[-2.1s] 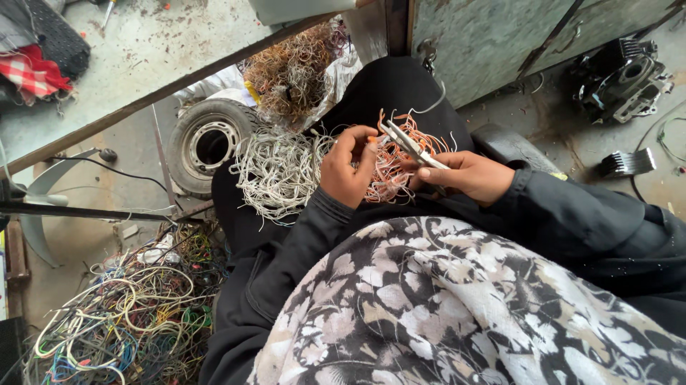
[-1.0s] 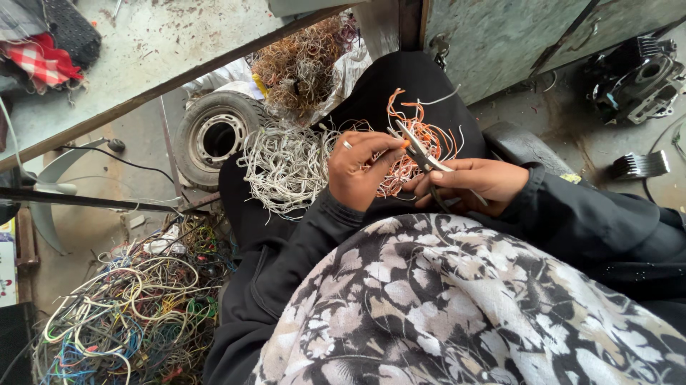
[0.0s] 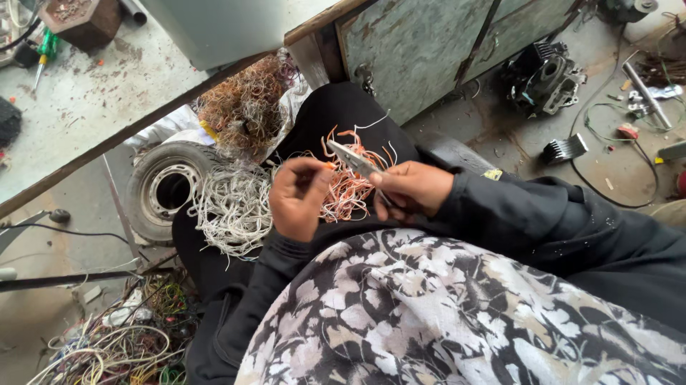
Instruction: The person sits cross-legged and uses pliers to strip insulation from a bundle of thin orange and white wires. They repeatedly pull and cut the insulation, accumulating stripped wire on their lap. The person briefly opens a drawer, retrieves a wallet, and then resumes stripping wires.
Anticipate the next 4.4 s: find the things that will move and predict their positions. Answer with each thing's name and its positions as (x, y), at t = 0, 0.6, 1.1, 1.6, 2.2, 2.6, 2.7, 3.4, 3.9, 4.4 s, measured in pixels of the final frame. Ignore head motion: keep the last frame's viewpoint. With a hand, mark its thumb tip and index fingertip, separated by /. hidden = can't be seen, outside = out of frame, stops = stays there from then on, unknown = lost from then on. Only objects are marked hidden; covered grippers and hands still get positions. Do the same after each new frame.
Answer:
metal pliers: (364, 168) (393, 125) (382, 142) (373, 160) (368, 165) (375, 159) (367, 167) (363, 167) (373, 142) (375, 178)
orange and white wire bundle: (347, 180) (347, 172) (350, 181) (351, 183) (349, 183) (348, 185) (349, 187) (345, 190) (343, 185) (333, 192)
left hand: (327, 173)/(321, 167) (351, 190)/(348, 167) (359, 192)/(357, 171) (357, 192)/(350, 179) (353, 191)/(349, 183) (338, 179)/(339, 166) (336, 177)/(336, 164) (356, 191)/(355, 176) (315, 169)/(310, 159) (301, 160)/(294, 156)
right hand: (375, 177)/(391, 205) (405, 144)/(401, 173) (390, 155)/(386, 182) (383, 173)/(369, 186) (378, 178)/(364, 188) (385, 183)/(368, 193) (378, 189)/(356, 189) (377, 186)/(356, 186) (384, 166)/(369, 162) (394, 209)/(377, 221)

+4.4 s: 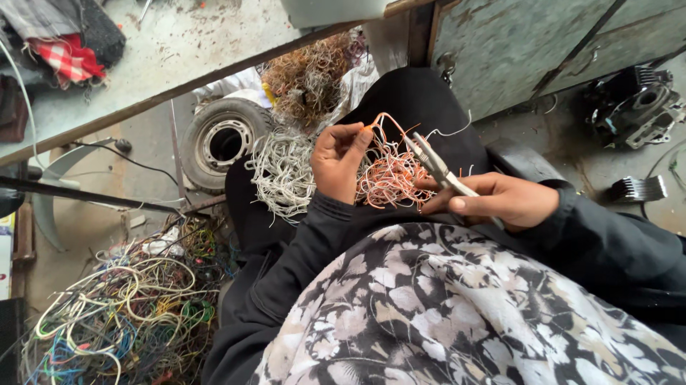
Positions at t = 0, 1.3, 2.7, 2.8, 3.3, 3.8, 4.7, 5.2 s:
metal pliers: (438, 169) (432, 167) (426, 160) (426, 161) (436, 153) (426, 204) (420, 249) (420, 250)
orange and white wire bundle: (391, 174) (408, 168) (410, 175) (410, 176) (396, 173) (416, 169) (402, 173) (402, 173)
left hand: (366, 135)/(360, 130) (413, 169)/(411, 157) (416, 169)/(412, 159) (413, 167)/(411, 157) (366, 159)/(366, 156) (381, 174)/(389, 164) (437, 226)/(445, 218) (437, 226)/(448, 213)
right hand: (453, 204)/(430, 213) (441, 185)/(413, 188) (432, 178)/(439, 203) (432, 178)/(439, 204) (443, 168)/(442, 198) (441, 226)/(429, 246) (440, 273)/(432, 277) (441, 274)/(433, 277)

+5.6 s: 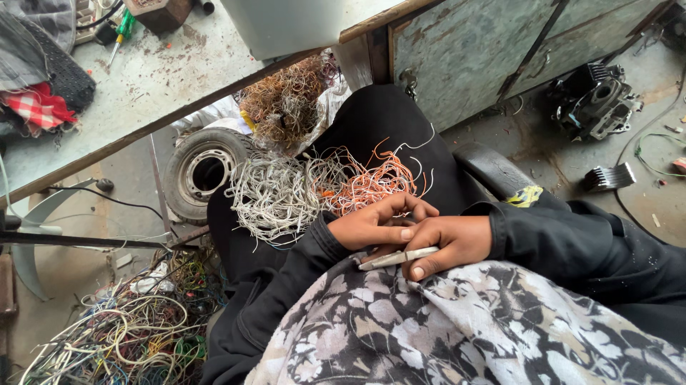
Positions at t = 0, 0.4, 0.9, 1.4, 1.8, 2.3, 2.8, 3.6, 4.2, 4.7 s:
left hand: (409, 233)/(419, 221) (409, 232)/(417, 223) (407, 236)/(415, 227) (406, 235)/(411, 224) (406, 235)/(409, 225) (407, 236)/(407, 239) (409, 230)/(419, 222) (409, 225)/(414, 225) stops

